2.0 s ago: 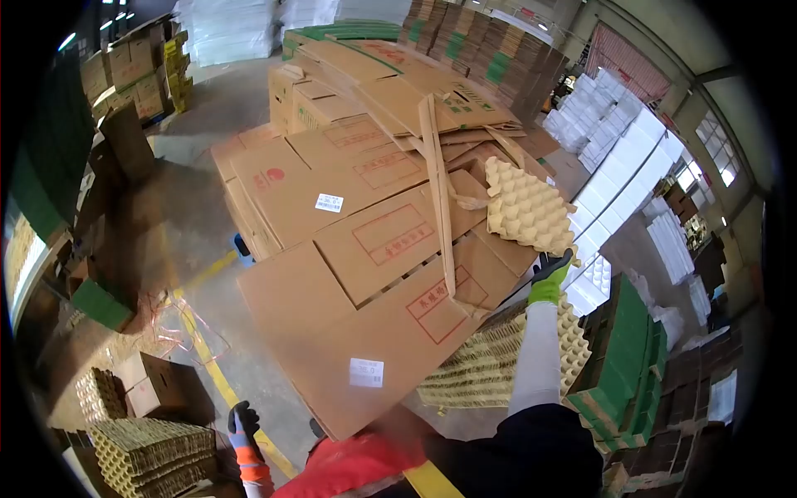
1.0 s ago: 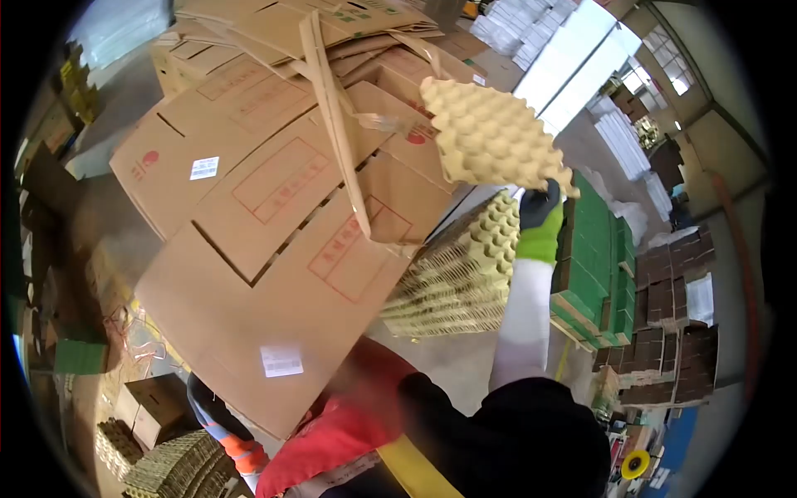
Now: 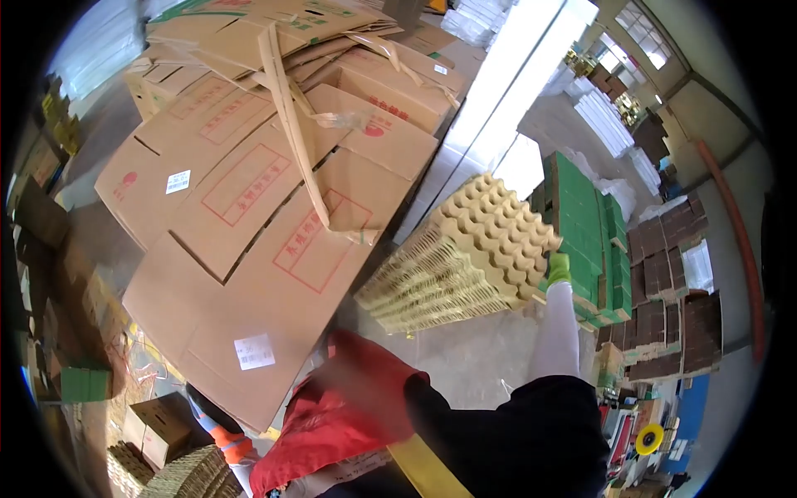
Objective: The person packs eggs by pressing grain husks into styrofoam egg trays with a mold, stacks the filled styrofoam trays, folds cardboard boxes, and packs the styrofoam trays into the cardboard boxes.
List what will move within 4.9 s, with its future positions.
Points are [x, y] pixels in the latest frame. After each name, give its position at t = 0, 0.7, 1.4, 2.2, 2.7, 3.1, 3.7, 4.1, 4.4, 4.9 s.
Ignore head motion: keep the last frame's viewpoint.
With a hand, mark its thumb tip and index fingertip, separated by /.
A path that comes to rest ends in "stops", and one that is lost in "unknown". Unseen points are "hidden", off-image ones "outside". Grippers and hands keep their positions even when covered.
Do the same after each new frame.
left hand: [192, 391]/[197, 374] [205, 405]/[203, 392] [201, 495]/[199, 485] [150, 462]/[152, 458] [149, 448]/[157, 447] [119, 471]/[122, 472] unknown
right hand: [547, 249]/[545, 252] [358, 200]/[362, 166] [53, 232]/[31, 211] [44, 339]/[38, 338] [60, 389]/[59, 387] [64, 362]/[66, 352] unknown

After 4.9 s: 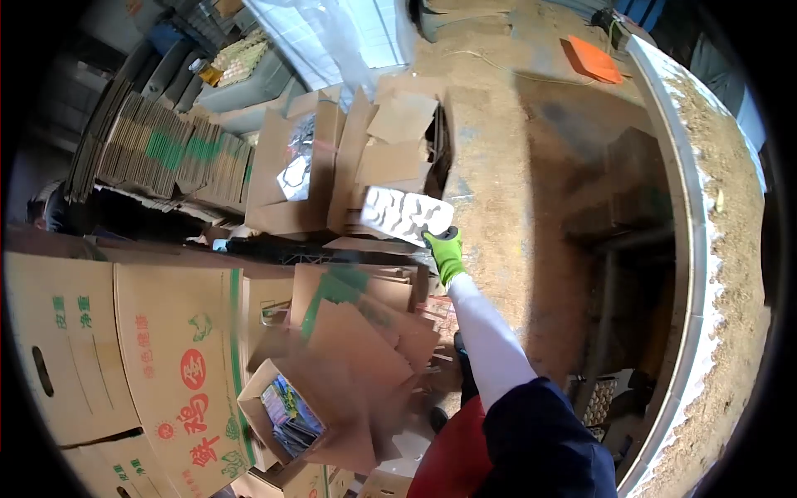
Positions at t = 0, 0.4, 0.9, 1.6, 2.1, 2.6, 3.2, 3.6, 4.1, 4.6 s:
white styrofoam egg tray mold: [406, 215] [612, 360] outside hidden [708, 445] hidden hidden hidden outside hidden
left hand: outside/[236, 495] [520, 460]/[531, 431] outside unknown
right hand: [421, 235]/[440, 226] [578, 436]/[617, 399] outside unknown

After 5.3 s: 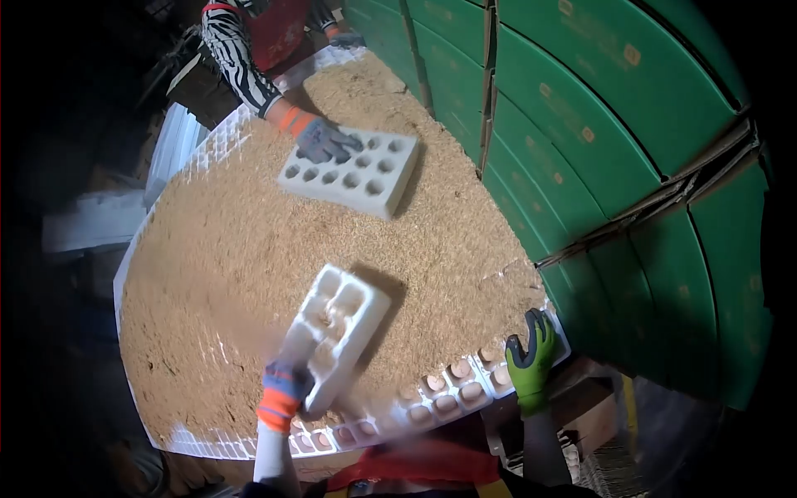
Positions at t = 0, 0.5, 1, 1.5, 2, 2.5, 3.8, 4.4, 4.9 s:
white styrofoam egg tray mold: [329, 339] [273, 209] [407, 192] [486, 364] [191, 376] [147, 371] [423, 316] [367, 377] [408, 382]
left hand: [298, 364]/[307, 344] [281, 242]/[267, 225] [407, 206]/[406, 198] [473, 371]/[486, 350] [200, 391]/[190, 381] [163, 381]/[154, 376] [419, 334]/[418, 325] [352, 399]/[365, 377] [374, 415]/[372, 383]
right hand: [514, 340]/[530, 314] [514, 338]/[529, 313] [525, 338]/[541, 317] [541, 359]/[557, 341] [457, 375]/[471, 358] [340, 389]/[345, 376] [493, 410]/[520, 399] [473, 438]/[499, 417] [389, 399]/[417, 365]

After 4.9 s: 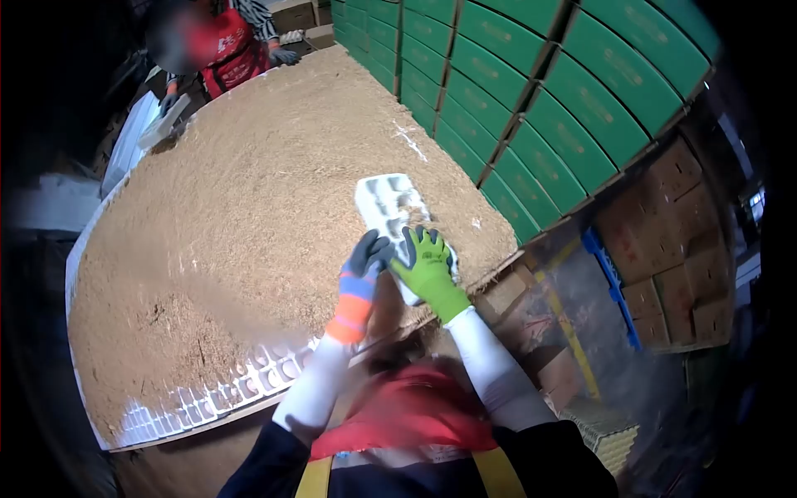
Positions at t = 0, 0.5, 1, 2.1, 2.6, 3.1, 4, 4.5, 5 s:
white styrofoam egg tray mold: [405, 233] [418, 158] [479, 217] [331, 278] [258, 228] [384, 276] [173, 370] [313, 284] [123, 306]
left hand: [381, 260]/[377, 235] [282, 359]/[282, 348] [333, 334]/[332, 319] [349, 370]/[318, 356] [284, 416]/[262, 402] [321, 366]/[294, 338] [188, 406]/[157, 393] [211, 417]/[207, 398] [134, 393]/[118, 383]
right hand: [387, 264]/[408, 227] [401, 182]/[400, 156] [478, 245]/[478, 214] [351, 299]/[336, 277] [264, 249]/[256, 236] [394, 310]/[388, 285] [187, 392]/[178, 382] [290, 279]/[303, 267] [134, 318]/[131, 314]

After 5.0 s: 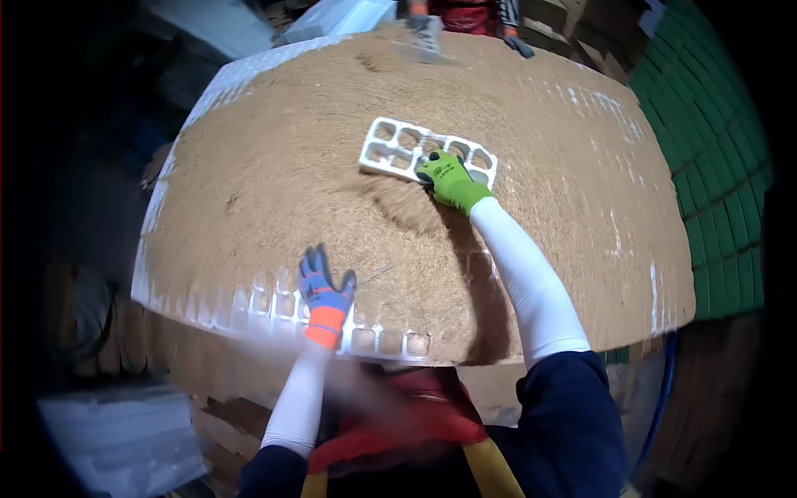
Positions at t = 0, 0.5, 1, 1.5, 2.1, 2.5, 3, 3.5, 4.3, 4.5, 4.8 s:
white styrofoam egg tray mold: [428, 157] [482, 287] [596, 300] [364, 271] [292, 191] [472, 310] [243, 275] [298, 204] [258, 317] [204, 265] [155, 255]
left hand: [360, 278]/[331, 249] [397, 298]/[392, 266] [266, 319]/[260, 302] [301, 330]/[287, 306] [217, 292]/[199, 270] [306, 331]/[303, 296] [232, 305]/[219, 284] [213, 315]/[208, 292] [190, 314]/[190, 289] [159, 289]/[152, 269] [138, 277]/[139, 274]
right hand: [441, 183]/[433, 175] [467, 318]/[472, 306] [573, 301]/[585, 294] [366, 300]/[368, 285] [299, 217]/[292, 209] [448, 327]/[466, 312] [233, 305]/[233, 283] [284, 217]/[290, 206] [249, 310]/[259, 307] [196, 277]/[202, 263] [149, 268]/[150, 257]

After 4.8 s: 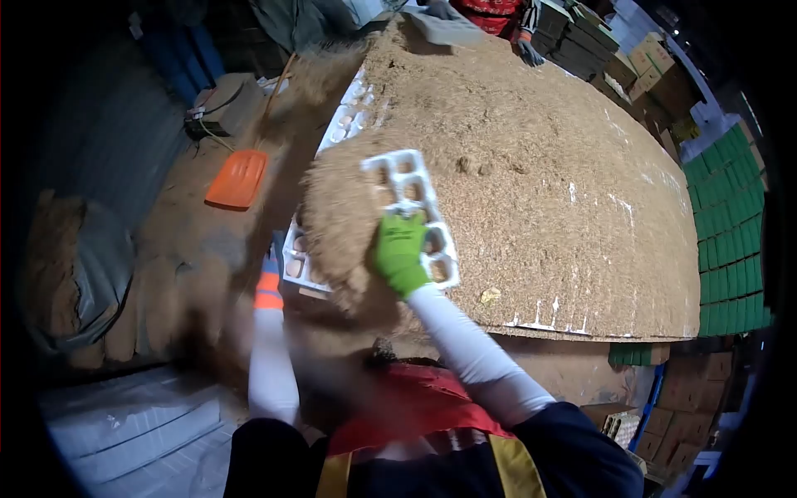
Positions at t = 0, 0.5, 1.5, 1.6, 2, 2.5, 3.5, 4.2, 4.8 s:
white styrofoam egg tray mold: [410, 219] [585, 213] [462, 132] [420, 125] [508, 171] [351, 183] [593, 226] [584, 271] [671, 299]
left hand: [268, 239]/[256, 233] [266, 235]/[265, 231] [310, 220]/[296, 207] [311, 223]/[298, 205] [300, 240]/[293, 228] [247, 242]/[266, 234] [301, 316]/[301, 309] [458, 285]/[451, 260] [493, 295]/[492, 275]
right hand: [380, 237]/[385, 219] [568, 219]/[580, 216] [439, 143]/[446, 133] [392, 134]/[398, 126] [470, 173]/[480, 165] [342, 209]/[345, 190] [589, 242]/[590, 233] [576, 297]/[582, 275] [668, 300]/[670, 298]

